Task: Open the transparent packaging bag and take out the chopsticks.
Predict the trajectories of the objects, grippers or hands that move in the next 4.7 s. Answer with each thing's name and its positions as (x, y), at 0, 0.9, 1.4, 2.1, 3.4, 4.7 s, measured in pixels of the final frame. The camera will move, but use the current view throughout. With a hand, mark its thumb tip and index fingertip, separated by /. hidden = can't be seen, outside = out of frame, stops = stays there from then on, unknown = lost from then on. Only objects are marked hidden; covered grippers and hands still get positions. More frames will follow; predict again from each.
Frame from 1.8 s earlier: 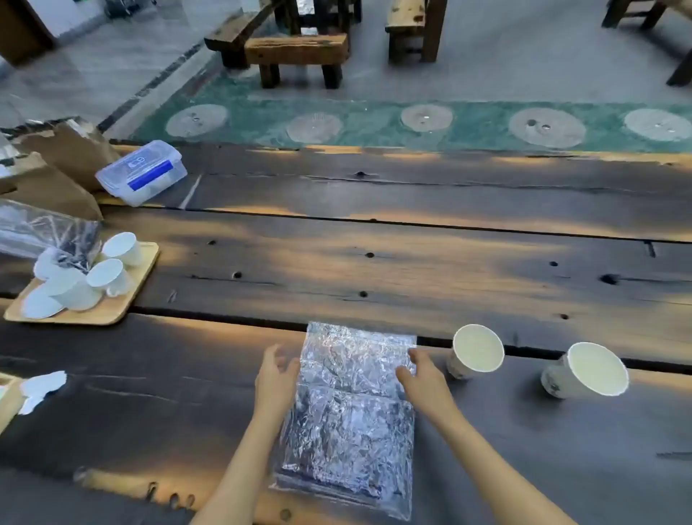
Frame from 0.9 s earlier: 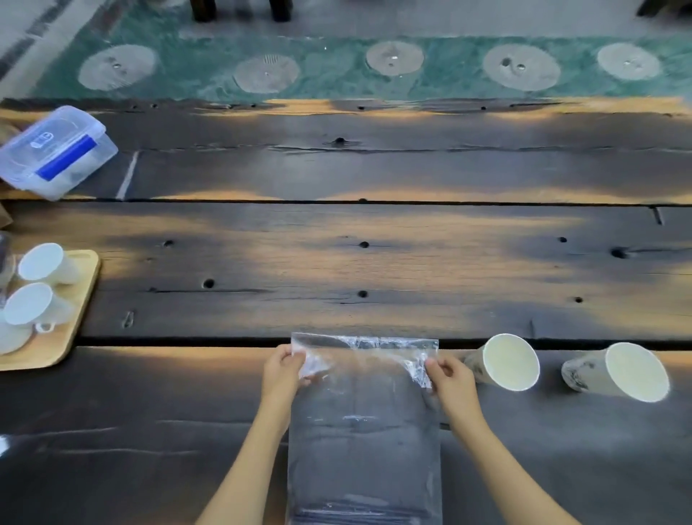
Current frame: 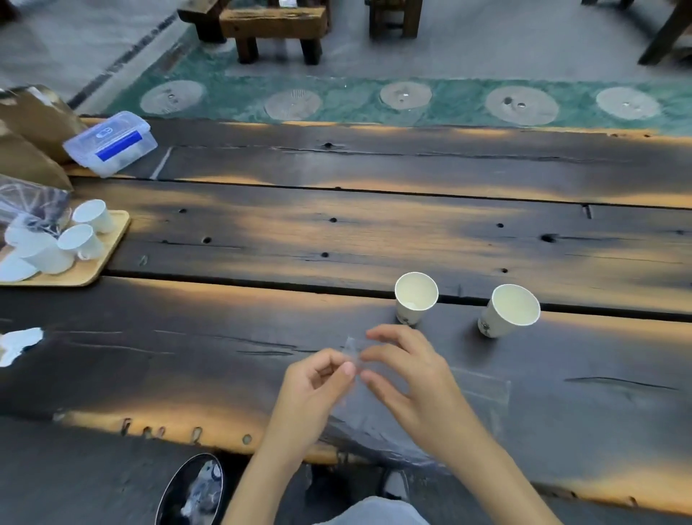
transparent plastic packaging bag: (405, 411) (360, 406) (361, 403) (364, 361) (391, 375) (393, 314)
bunch of black chopsticks: (378, 446) (352, 421) (349, 432) (378, 397) (384, 418) (278, 310)
left hand: (354, 361)/(362, 376) (338, 362)/(340, 371) (334, 337)/(329, 347) (260, 299)/(269, 304) (374, 274)/(370, 249) (283, 315)/(286, 308)
right hand: (364, 372)/(359, 361) (354, 342)/(347, 357) (351, 335)/(361, 346) (457, 341)/(453, 351) (425, 312)/(416, 320) (542, 287)/(523, 275)

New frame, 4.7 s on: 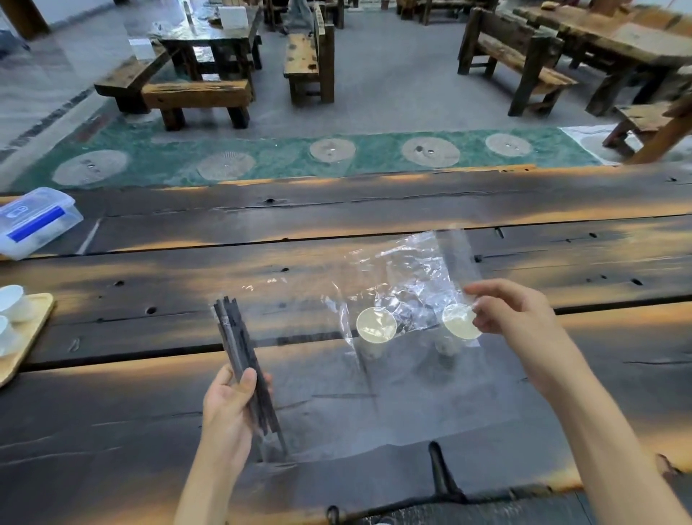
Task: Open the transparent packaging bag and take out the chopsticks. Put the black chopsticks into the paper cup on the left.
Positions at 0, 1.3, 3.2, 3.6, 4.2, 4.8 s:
transparent plastic packaging bag: (362, 349) (379, 383) (402, 439) (413, 431) (377, 406) (198, 407)
bunch of black chopsticks: (249, 368) (261, 380) hidden (341, 413) (345, 391) (372, 373)
bunch of transparent wrapped chopsticks: (253, 379) (263, 391) hidden (339, 420) (346, 393) (362, 377)
left hand: (254, 372)/(256, 364) (268, 372)/(268, 364) (316, 395)/(312, 396) (286, 374)/(291, 378) (269, 395)/(276, 399) (152, 470)/(154, 469)
right hand: (479, 301)/(462, 294) (472, 352)/(474, 359) unknown

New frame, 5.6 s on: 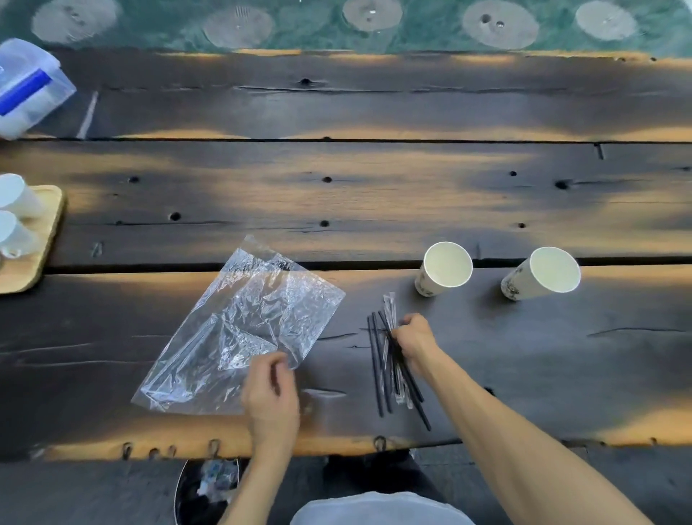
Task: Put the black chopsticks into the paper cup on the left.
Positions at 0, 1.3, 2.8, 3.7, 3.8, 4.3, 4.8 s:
bunch of black chopsticks: (391, 366) (363, 368) (346, 372) (407, 333) (410, 335) (466, 299) (467, 259)
left hand: (278, 365)/(286, 358) (374, 356)/(385, 354) (353, 358)/(360, 355) (408, 359)/(411, 364) (403, 362)/(408, 365) (400, 367)/(397, 353) (370, 374)/(374, 364)
right hand: (396, 335)/(397, 324) (388, 378)/(390, 383) (393, 352)/(398, 361) (409, 333)/(405, 327) (411, 337)/(407, 328) (489, 285)/(492, 274) (484, 251)/(487, 240)

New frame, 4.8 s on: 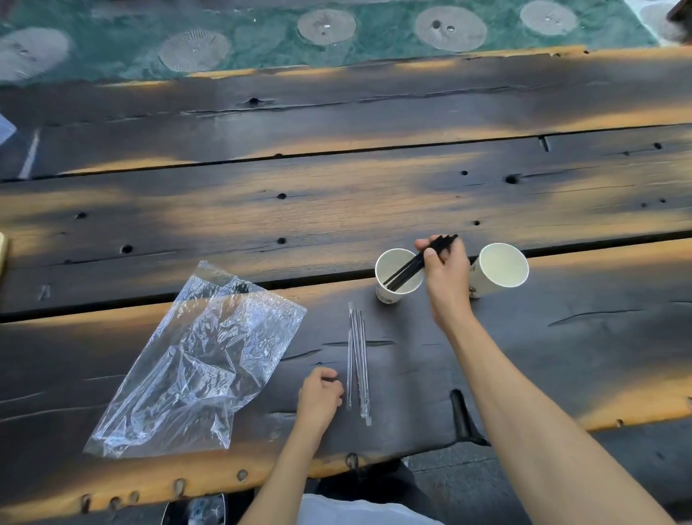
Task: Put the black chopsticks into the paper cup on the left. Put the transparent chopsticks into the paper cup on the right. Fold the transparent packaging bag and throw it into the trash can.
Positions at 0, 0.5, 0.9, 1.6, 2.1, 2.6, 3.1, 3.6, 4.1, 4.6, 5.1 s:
transparent plastic packaging bag: (200, 365) (200, 365) (200, 365) (200, 365) (200, 365) (200, 365) (200, 365) (200, 365) (202, 361) (237, 356) (283, 350)
bunch of transparent wrapped chopsticks: (359, 364) (359, 364) (359, 371) (381, 378) (501, 325) (560, 253) (527, 263) (515, 269) stops
left hand: (335, 390)/(339, 380) (343, 365)/(343, 353) (362, 364)/(359, 364) (379, 374)/(392, 384) (409, 363)/(404, 369) (378, 400)/(367, 346) (383, 396)/(366, 346) (255, 438)/(255, 436) (232, 429)/(235, 432) (278, 446)/(281, 450) (238, 438)/(238, 445)
right hand: (431, 255)/(431, 244) (385, 346)/(383, 338) (365, 371)/(353, 368) (386, 378)/(370, 368) (500, 317)/(505, 309) (553, 250)/(559, 241) (557, 246)/(552, 240) (385, 360)/(379, 360) (263, 378)/(259, 388) (302, 341)/(297, 347) (340, 365)/(343, 371)

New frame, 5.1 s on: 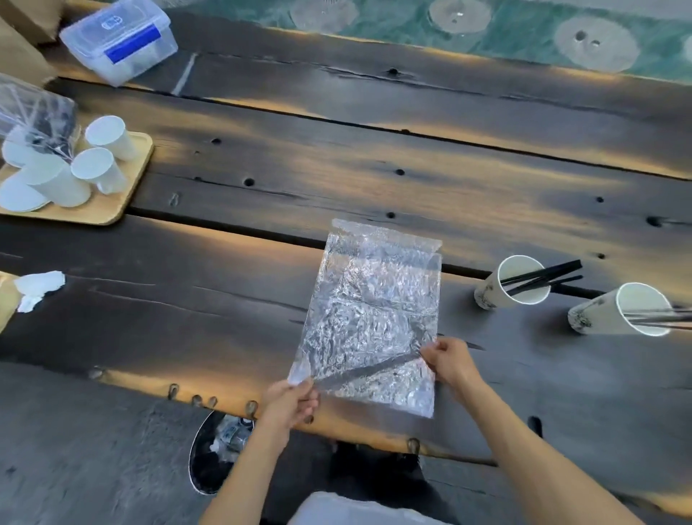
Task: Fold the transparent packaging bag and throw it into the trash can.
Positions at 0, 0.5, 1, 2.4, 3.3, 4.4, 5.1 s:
transparent plastic packaging bag: (373, 319) (375, 328) (379, 328) (375, 352) (376, 350) (393, 336) (379, 343)
left hand: (316, 385)/(313, 391) (317, 288)/(312, 283) (324, 249)/(324, 239) (302, 377)/(314, 374) (373, 372)/(376, 318) (404, 346)/(397, 308) (357, 298)/(357, 290)
right hand: (424, 352)/(430, 358) (446, 290)/(444, 281) (439, 267)/(439, 258) (450, 392)/(439, 384) (430, 350)/(443, 357) (443, 322)/(443, 317) (371, 363)/(377, 345)

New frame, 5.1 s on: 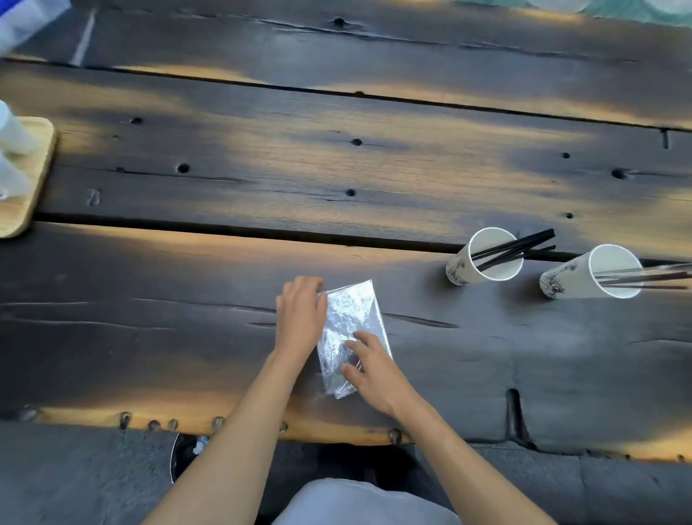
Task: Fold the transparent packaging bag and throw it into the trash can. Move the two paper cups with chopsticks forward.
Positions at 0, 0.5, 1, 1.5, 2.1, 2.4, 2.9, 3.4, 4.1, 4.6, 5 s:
transparent plastic packaging bag: (350, 337) (361, 349) (340, 368) (301, 367) (159, 499) outside (186, 485) (183, 471) hidden hidden hidden
left hand: (321, 292)/(321, 283) (335, 310)/(336, 311) (313, 319)/(315, 325) (250, 350)/(259, 362) outside outside outside (178, 507)/(179, 512) outside (327, 366)/(252, 306) (579, 304)/(539, 230)
right hand: (343, 362)/(348, 339) (379, 326)/(385, 305) (356, 338)/(366, 346) (331, 340)/(339, 347) (178, 466)/(202, 465) (174, 505)/(172, 516) (205, 452)/(202, 459) (199, 443)/(201, 443) outside/(7, 460) (349, 351)/(373, 259) (594, 303)/(632, 239)

